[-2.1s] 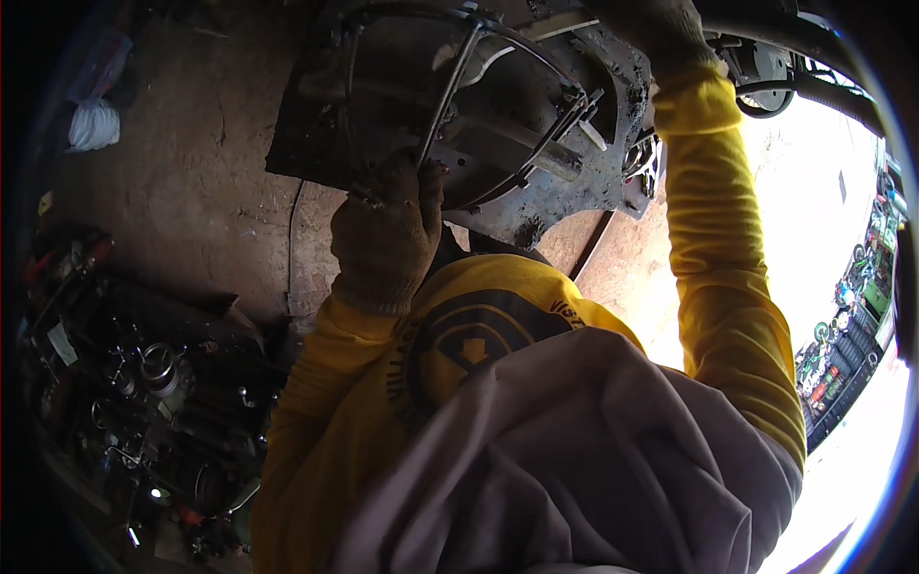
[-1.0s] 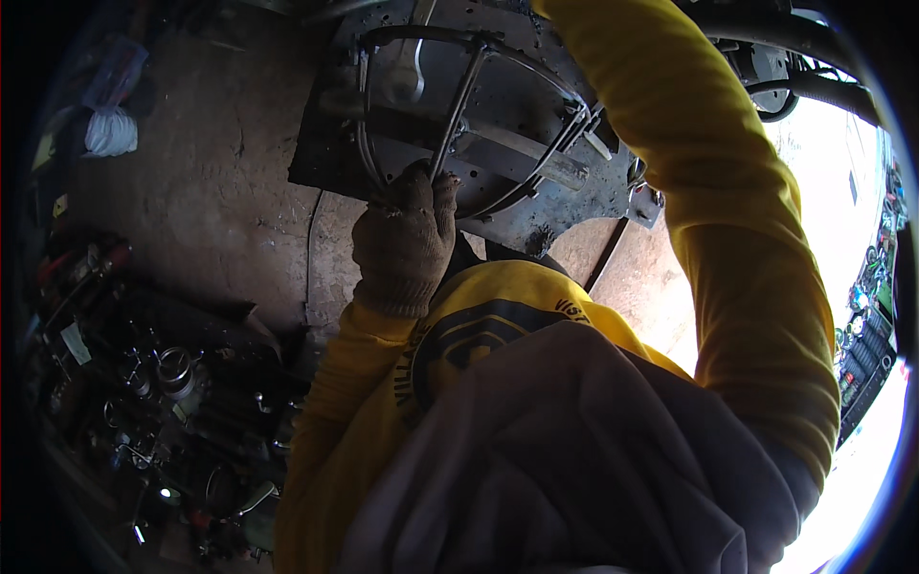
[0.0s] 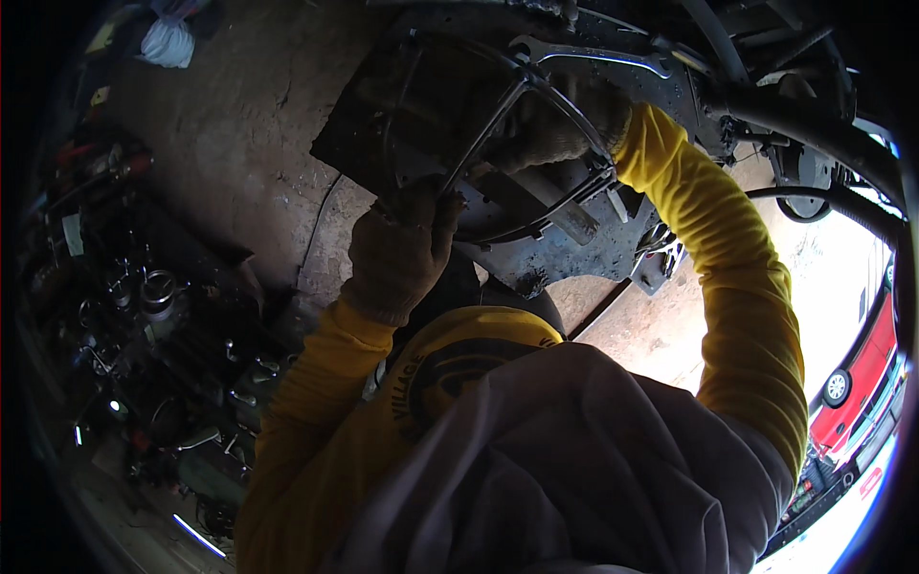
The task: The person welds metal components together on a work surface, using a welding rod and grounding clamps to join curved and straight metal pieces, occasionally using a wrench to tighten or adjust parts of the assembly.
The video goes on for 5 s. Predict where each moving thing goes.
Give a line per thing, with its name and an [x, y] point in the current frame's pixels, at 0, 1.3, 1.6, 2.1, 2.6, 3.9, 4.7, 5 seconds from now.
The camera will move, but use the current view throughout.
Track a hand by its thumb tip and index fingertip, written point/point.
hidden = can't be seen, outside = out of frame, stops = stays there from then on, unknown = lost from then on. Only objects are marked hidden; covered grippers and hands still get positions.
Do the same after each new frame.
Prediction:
left hand: [454, 199]/[433, 187] [461, 199]/[439, 182] [496, 243]/[462, 200] [519, 221]/[515, 174] [510, 221]/[512, 191] [495, 200]/[512, 195] [502, 202]/[508, 185] [502, 200]/[509, 186]
right hand: [486, 169]/[473, 128] [489, 162]/[470, 127] [493, 169]/[476, 137] [489, 155]/[474, 123] [490, 140]/[475, 119] [495, 160]/[469, 124] [492, 149]/[472, 120] [492, 157]/[465, 116]

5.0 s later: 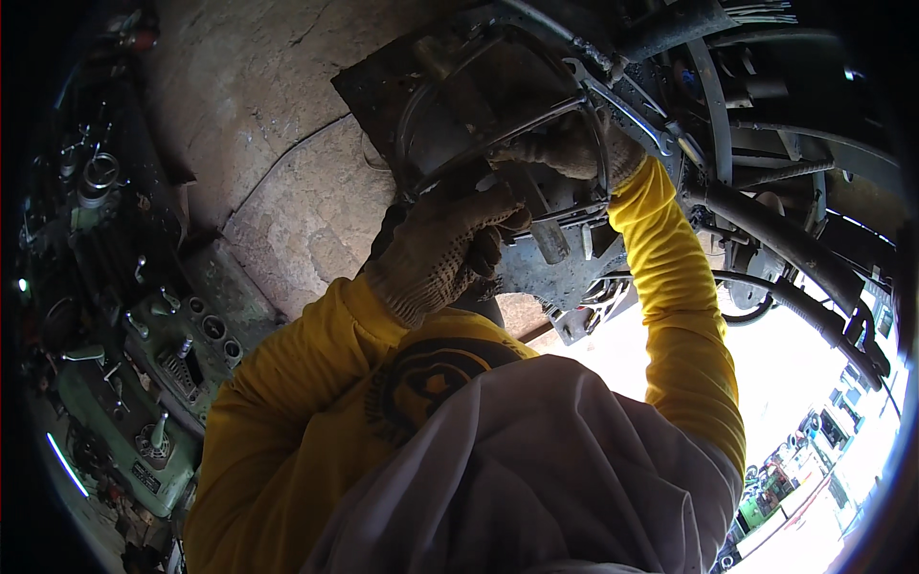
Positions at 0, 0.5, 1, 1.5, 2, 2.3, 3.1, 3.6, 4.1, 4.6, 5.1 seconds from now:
steel hex nut: hidden hidden hidden [545, 161] [553, 135] stops
left hand: [513, 189]/[518, 183] [512, 190]/[518, 186] [512, 187]/[516, 186] [500, 193]/[506, 187] [507, 219]/[515, 189] [470, 247]/[476, 188] [457, 257]/[473, 224] [502, 327]/[506, 314] [443, 280]/[459, 271] [419, 221]/[440, 213] [495, 145]/[486, 107]
right hand: [500, 157]/[491, 113] [507, 151]/[500, 118] [545, 128]/[552, 99] [505, 144]/[505, 97] [534, 127]/[537, 109] [583, 123]/[577, 108] [549, 298]/[544, 293] [492, 299]/[514, 281] [451, 276]/[466, 256] [409, 347]/[407, 343] [427, 338]/[416, 334]

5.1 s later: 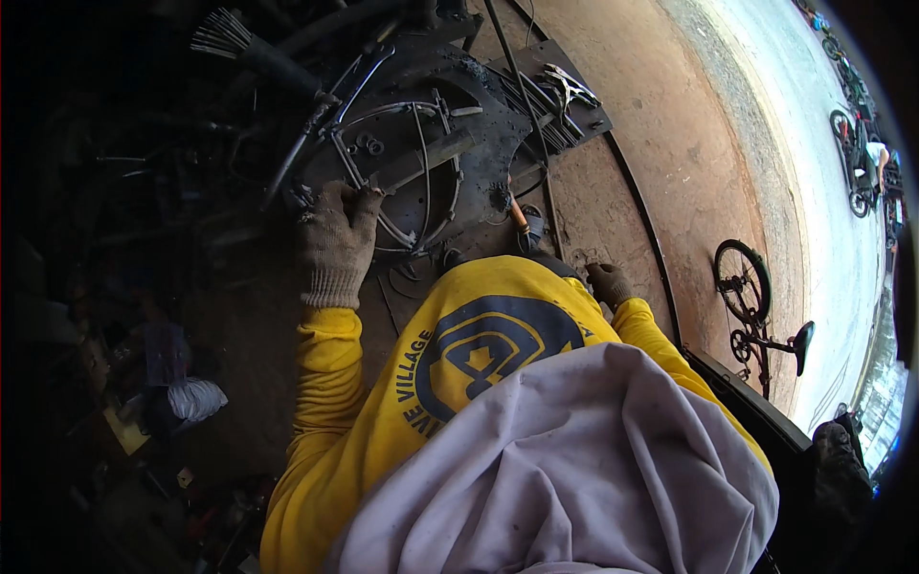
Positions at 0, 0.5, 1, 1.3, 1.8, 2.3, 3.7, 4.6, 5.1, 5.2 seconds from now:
long dark-handled screwdriver: hidden hidden hidden hidden hidden [397, 54] [343, 72] [377, 53] [387, 40] [383, 45]
left hand: [377, 192]/[352, 199] [353, 178]/[340, 201] [367, 179]/[355, 198] [377, 168]/[366, 190] [376, 165]/[364, 185] [371, 143]/[363, 149] [369, 172]/[353, 185] [364, 175]/[353, 184] [364, 175]/[353, 185] [363, 183]/[353, 192]
right hand: [591, 265]/[588, 276] [579, 190]/[581, 193] [374, 49]/[362, 45] [376, 38]/[368, 33] [420, 4]/[411, 6] [414, 19]/outside [335, 57]/[317, 62] [374, 41]/[351, 42] [380, 10]/[361, 13] [374, 18]/[359, 24]

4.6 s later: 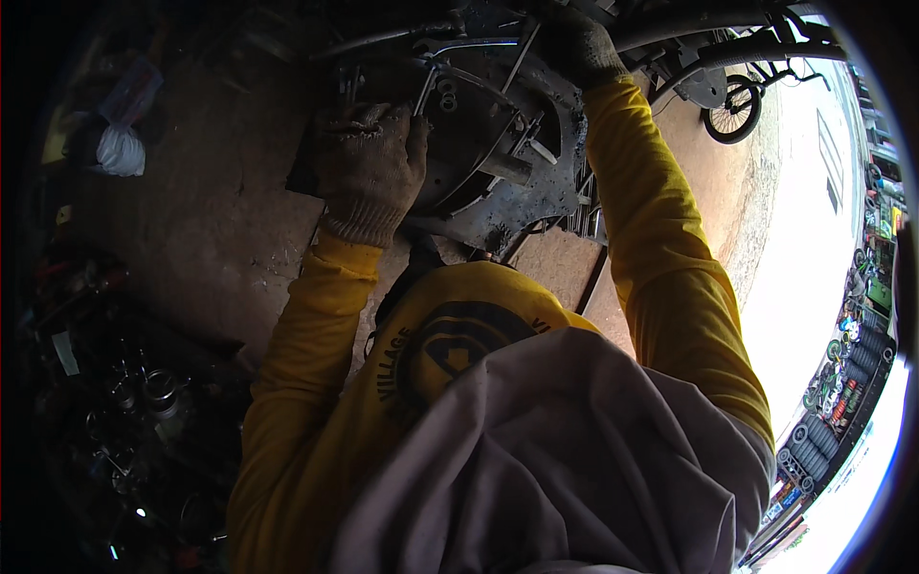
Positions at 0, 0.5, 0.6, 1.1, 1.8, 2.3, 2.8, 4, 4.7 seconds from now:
left hand: [421, 122]/[404, 118] [420, 121]/[403, 119] [413, 125]/[397, 124] [402, 129]/[399, 125] [409, 119]/[393, 122] [422, 114]/[398, 123] [378, 124]/[347, 114] [410, 162]/[349, 108] [413, 175]/[343, 116]
right hand: [543, 23]/[527, 4] [576, 8]/outside [565, 9]/outside outside outside [495, 12]/outside [489, 94]/[489, 77] [486, 96]/[473, 79] [519, 155]/[507, 166]

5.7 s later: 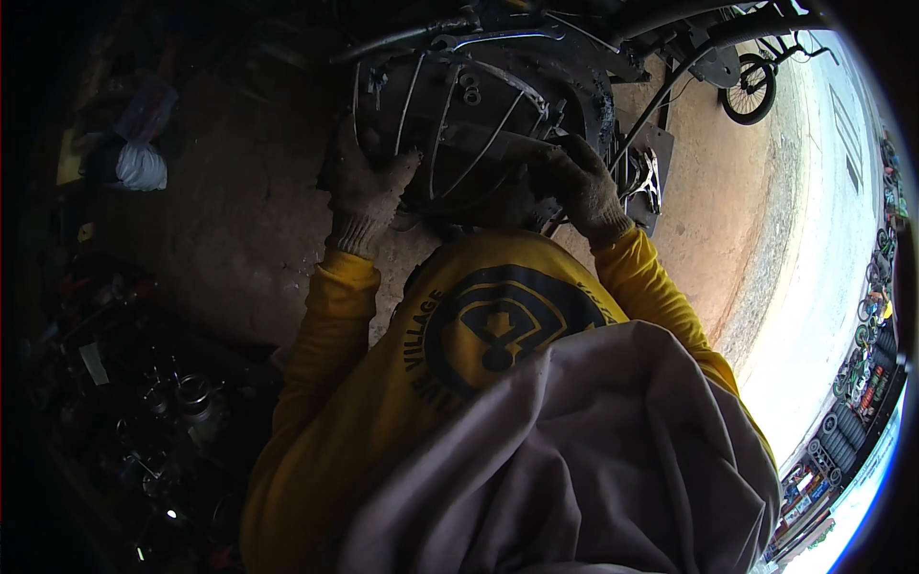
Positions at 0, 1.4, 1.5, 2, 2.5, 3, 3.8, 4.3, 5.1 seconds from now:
curved wire cage frame: [442, 115] [500, 134] [468, 127] [386, 116] [431, 131] [440, 158] [547, 208] [601, 230] [568, 222]
left hand: [418, 157]/[353, 115] [468, 191]/[410, 122] [438, 178]/[355, 106] [326, 169]/[247, 130] [347, 164]/[325, 100] [354, 183]/[355, 126] [492, 276]/[500, 183] [551, 275]/[578, 209] [486, 236]/[561, 164]
right hand: [552, 145]/[539, 154] [655, 170]/[627, 164] [651, 160]/[618, 157] [530, 169]/[532, 142] [551, 169]/[584, 151] [556, 144]/[550, 155] [602, 260]/[622, 227] [647, 283]/[651, 250] [485, 345]/[482, 309]

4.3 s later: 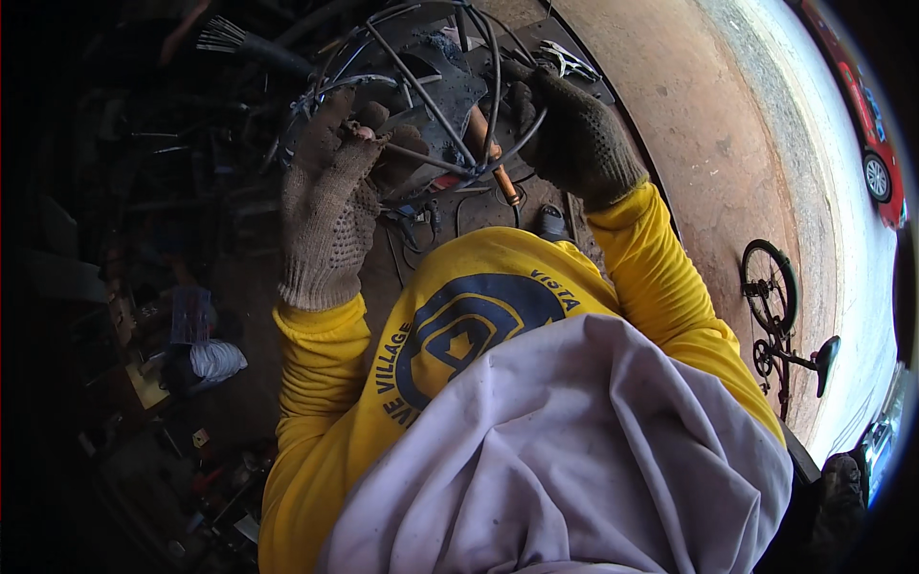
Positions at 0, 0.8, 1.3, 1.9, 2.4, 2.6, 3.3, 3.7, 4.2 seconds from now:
curved wire cage frame: [428, 93] [388, 108] [340, 132] [407, 102] [418, 97] [418, 98] [430, 94] [425, 89] [438, 87]
black welding electrode holder: hidden hidden hidden hidden outside outside hidden [711, 112] [623, 240]
left hand: [359, 137]/[357, 94] [308, 157]/[354, 90] [305, 172]/[300, 98] [415, 151]/[366, 92] [424, 153]/[379, 98] [439, 157]/[387, 99] [452, 158]/[392, 102] [462, 175]/[394, 95] [480, 165]/[420, 80]
right hand: [527, 90]/[510, 71] [410, 241]/[347, 201] [521, 161]/[516, 145] [518, 173]/[521, 165] outside outside unknown

